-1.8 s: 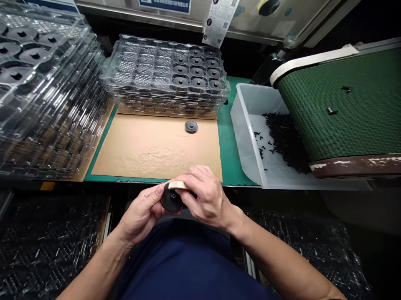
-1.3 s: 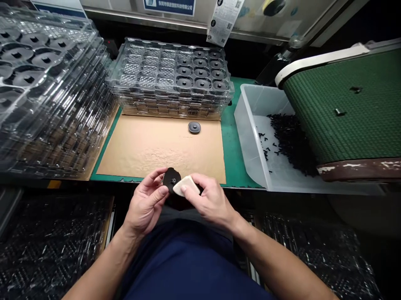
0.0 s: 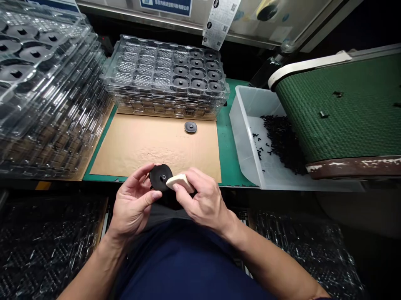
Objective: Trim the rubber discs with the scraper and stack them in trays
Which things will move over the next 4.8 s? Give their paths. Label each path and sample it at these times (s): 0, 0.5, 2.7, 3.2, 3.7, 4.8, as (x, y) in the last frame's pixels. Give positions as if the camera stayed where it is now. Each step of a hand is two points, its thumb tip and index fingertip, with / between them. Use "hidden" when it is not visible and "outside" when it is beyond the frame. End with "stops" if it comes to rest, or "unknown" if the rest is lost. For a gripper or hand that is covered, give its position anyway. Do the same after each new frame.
black rubber disc: (162, 178) (166, 192) (181, 42) (181, 49) stops
black rubber disc: (190, 127) (190, 127) (190, 127) (190, 127) (193, 126) (170, 202)
cream wedge-shaped scraper: (179, 182) (172, 182) hidden hidden (195, 167) (188, 216)
left hand: (165, 190)/(153, 165) (162, 199)/(162, 174) (186, 31)/(183, 32) (206, 47)/(202, 49) (199, 133)/(201, 125) (164, 200)/(171, 184)
right hand: (178, 184)/(176, 190) (173, 185)/(170, 182) unknown

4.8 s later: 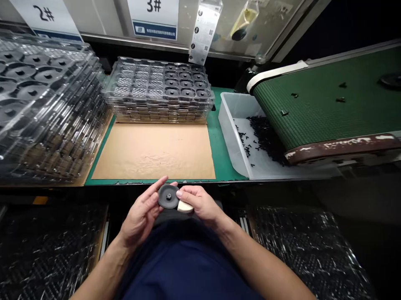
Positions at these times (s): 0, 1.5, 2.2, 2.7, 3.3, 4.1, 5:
black rubber disc: (169, 197) (164, 172) (167, 178) (170, 178) (168, 179) (169, 184) (178, 190)
cream wedge-shaped scraper: (185, 206) (191, 171) (188, 176) (190, 177) (194, 168) (186, 171) (187, 176)
left hand: (162, 191)/(168, 179) (168, 176)/(161, 161) (174, 186)/(164, 165) (176, 190)/(165, 164) (173, 186)/(164, 163) (161, 172)/(171, 170) (172, 175)/(183, 179)
right hand: (176, 191)/(180, 203) (188, 172)/(185, 176) (185, 180)/(191, 188) (189, 182)/(191, 190) (191, 172)/(192, 179) (185, 178)/(187, 185) (190, 180)/(185, 183)

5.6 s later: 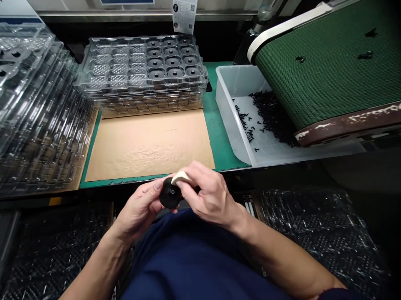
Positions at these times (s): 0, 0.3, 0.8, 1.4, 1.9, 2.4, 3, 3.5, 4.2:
black rubber disc: (171, 193) (166, 190) (167, 195) (163, 193) (159, 172) (165, 190) (163, 172) (162, 181) (168, 186)
cream wedge-shaped scraper: (182, 178) (183, 183) (177, 181) (170, 181) (175, 176) (172, 179) (173, 177) (173, 168) (195, 193)
left hand: (162, 182)/(175, 181) (159, 179)/(174, 178) (160, 180)/(174, 188) (159, 177)/(170, 187) (158, 178)/(152, 158) (159, 178)/(169, 183) (164, 181)/(157, 160) (156, 181)/(160, 164) (168, 175)/(173, 168)
right hand: (180, 183)/(178, 187) (180, 182)/(177, 185) (175, 185)/(171, 186) (170, 185)/(166, 185) (173, 175)/(180, 183) (171, 183)/(171, 183) (170, 176)/(177, 183) (172, 172)/(174, 176) (190, 177)/(187, 187)

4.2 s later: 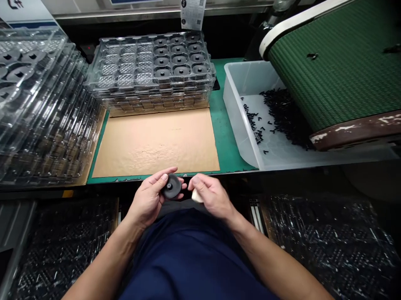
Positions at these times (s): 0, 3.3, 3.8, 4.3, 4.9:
cream wedge-shaped scraper: (197, 195) (188, 136) (187, 138) (187, 140) (165, 148)
left hand: (170, 174)/(176, 168) (175, 196)/(175, 199) unknown
right hand: (193, 178)/(189, 188) (190, 140)/(190, 131) unknown

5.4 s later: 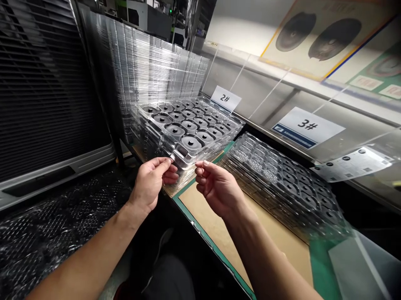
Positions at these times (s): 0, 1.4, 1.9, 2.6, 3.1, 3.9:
left hand: (174, 160)/(173, 162) (163, 166)/(168, 164) (164, 177)/(165, 173) (163, 168)/(168, 167) (163, 176)/(166, 173) (163, 183)/(164, 179)
right hand: (202, 161)/(198, 164) (192, 176)/(191, 175) (193, 172)/(191, 171) (188, 181)/(187, 180) (190, 179)/(188, 179) (186, 184)/(185, 183)

